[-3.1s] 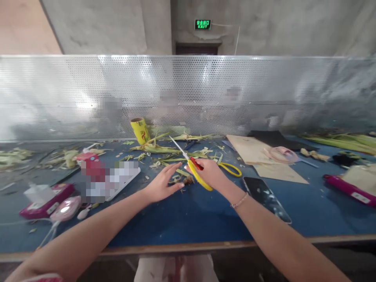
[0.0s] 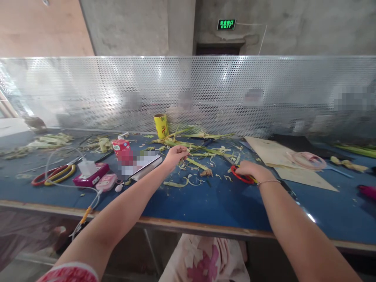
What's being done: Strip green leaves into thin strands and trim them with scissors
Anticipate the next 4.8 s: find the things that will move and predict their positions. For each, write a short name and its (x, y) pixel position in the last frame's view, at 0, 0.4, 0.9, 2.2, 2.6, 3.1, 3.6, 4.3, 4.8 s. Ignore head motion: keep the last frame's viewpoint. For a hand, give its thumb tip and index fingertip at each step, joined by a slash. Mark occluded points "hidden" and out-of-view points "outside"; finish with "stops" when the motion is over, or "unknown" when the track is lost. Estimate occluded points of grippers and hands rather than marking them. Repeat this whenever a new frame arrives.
scissors with red and yellow handles: (239, 172) (234, 154) (218, 166) (217, 165) (216, 165) (215, 163) (221, 158) (216, 158) (213, 159)
small folded pale green leaf strip: (184, 155) (183, 154) (184, 152) (189, 157) (189, 157) (189, 158) (188, 156) (189, 154) (196, 159)
left hand: (190, 152)/(186, 150) (188, 148)/(184, 148) (186, 145)/(183, 147) (193, 149)/(189, 151) (193, 149)/(190, 152) (193, 149)/(189, 151) (191, 149)/(188, 148) (195, 156)/(190, 151) (200, 166)/(197, 156)
right hand: (236, 172)/(238, 174) (228, 154)/(234, 153) (210, 167)/(213, 161) (207, 165)/(212, 164) (206, 166)/(212, 164) (205, 166)/(215, 163) (212, 157)/(220, 156) (209, 162)/(216, 155) (203, 163)/(209, 156)

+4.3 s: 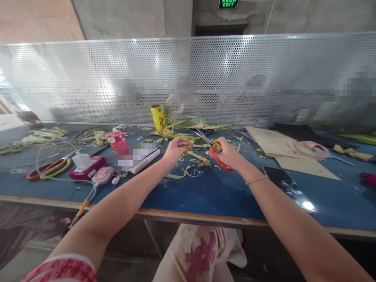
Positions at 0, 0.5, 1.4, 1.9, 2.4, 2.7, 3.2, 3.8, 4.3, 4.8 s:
scissors with red and yellow handles: (214, 148) (210, 150) (207, 157) (210, 150) (207, 150) (212, 147) (219, 144) stops
small folded pale green leaf strip: (187, 146) (194, 150) (194, 150) (195, 151) (196, 154) (187, 145) (186, 152) stops
left hand: (193, 147)/(187, 142) (198, 157)/(194, 148) (196, 150)/(191, 146) (191, 154)/(198, 150) (196, 155)/(198, 152) (191, 142)/(192, 143) (190, 145)/(188, 146) (190, 140)/(190, 147) (190, 142)/(190, 146) (190, 143)/(191, 145)
right hand: (207, 153)/(214, 146) (201, 155)/(207, 148) (195, 162)/(202, 154) (198, 152)/(207, 147) (196, 153)/(205, 147) (202, 151)/(212, 145) (212, 149)/(220, 139) (218, 148)/(224, 137) stops

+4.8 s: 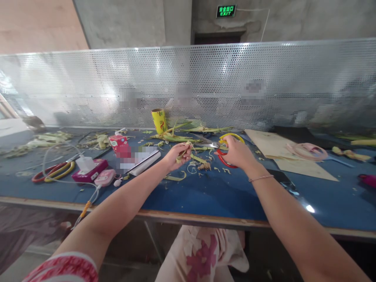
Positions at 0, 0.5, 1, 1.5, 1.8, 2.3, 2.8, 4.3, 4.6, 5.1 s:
left hand: (190, 145)/(191, 148) (196, 149)/(193, 151) (198, 151)/(194, 152) (198, 151)/(194, 152) (198, 150)/(196, 153) (194, 151)/(195, 152) (195, 150)/(196, 152) (196, 150)/(197, 153) (194, 147)/(193, 150) (191, 144)/(188, 145)
right hand: (217, 152)/(222, 141) (211, 154)/(216, 143) (212, 154)/(214, 146) (211, 154)/(215, 146) (210, 154)/(215, 145) (211, 155)/(216, 146) (212, 154)/(217, 146) (211, 154)/(219, 148) (213, 149)/(223, 143) (208, 157)/(214, 145)

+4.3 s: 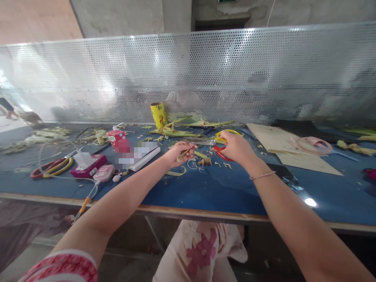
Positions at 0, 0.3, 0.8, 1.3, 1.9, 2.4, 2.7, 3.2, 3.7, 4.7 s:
scissors with red and yellow handles: (216, 144) (221, 138) (214, 144) (214, 144) (217, 142) (213, 144) (210, 147) (210, 146) (210, 146) (218, 149)
small folded pale green leaf strip: (186, 151) (188, 147) (187, 144) (188, 146) (187, 144) stops
left hand: (196, 145)/(197, 148) (194, 142)/(193, 144) (191, 138)/(188, 140) (192, 140)/(189, 140) (193, 139)/(188, 141) (195, 146)/(188, 146) (191, 148)/(190, 144) (194, 145)/(189, 145) (195, 144)/(190, 145) (189, 143)/(189, 137)
right hand: (211, 148)/(220, 143) (213, 144)/(224, 137) (208, 152)/(215, 140) (207, 149)/(216, 143) (210, 146)/(219, 140) (208, 151)/(216, 139) (206, 153)/(212, 141) (206, 151)/(212, 142) (205, 150)/(213, 146) (212, 153)/(222, 149)

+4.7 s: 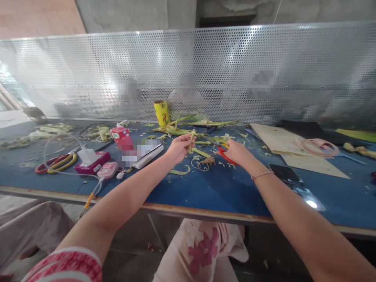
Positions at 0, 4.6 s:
scissors with red and yellow handles: (222, 148) (221, 166)
long tapered green leaf: (201, 153) (196, 137)
right hand: (215, 152)/(225, 148) (209, 129)/(204, 122)

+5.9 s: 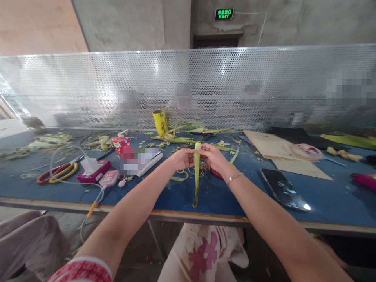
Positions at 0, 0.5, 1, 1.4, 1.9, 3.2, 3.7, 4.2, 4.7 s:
scissors with red and yellow handles: (214, 172) (214, 172) (214, 172) (214, 172) (214, 172) (218, 167) (216, 164) (216, 150) (205, 154)
long tapered green leaf: (197, 171) (198, 173) (195, 172) (195, 171) (193, 167) (177, 162) (169, 169) (188, 150) (179, 171)
left hand: (196, 152)/(198, 153) (196, 153)/(195, 151) (198, 149)/(193, 149) (203, 153)/(195, 150) (197, 150)/(193, 150) (182, 132)/(179, 141) (185, 146)/(181, 143) (185, 155)/(190, 149) (198, 161)/(201, 160)
right hand: (197, 150)/(199, 148) (195, 154)/(197, 150) (195, 151)/(197, 150) (198, 148)/(200, 150) (193, 153)/(198, 153) (217, 168)/(219, 163) (215, 165)/(219, 167) (207, 150)/(212, 149) (197, 156)/(203, 150)

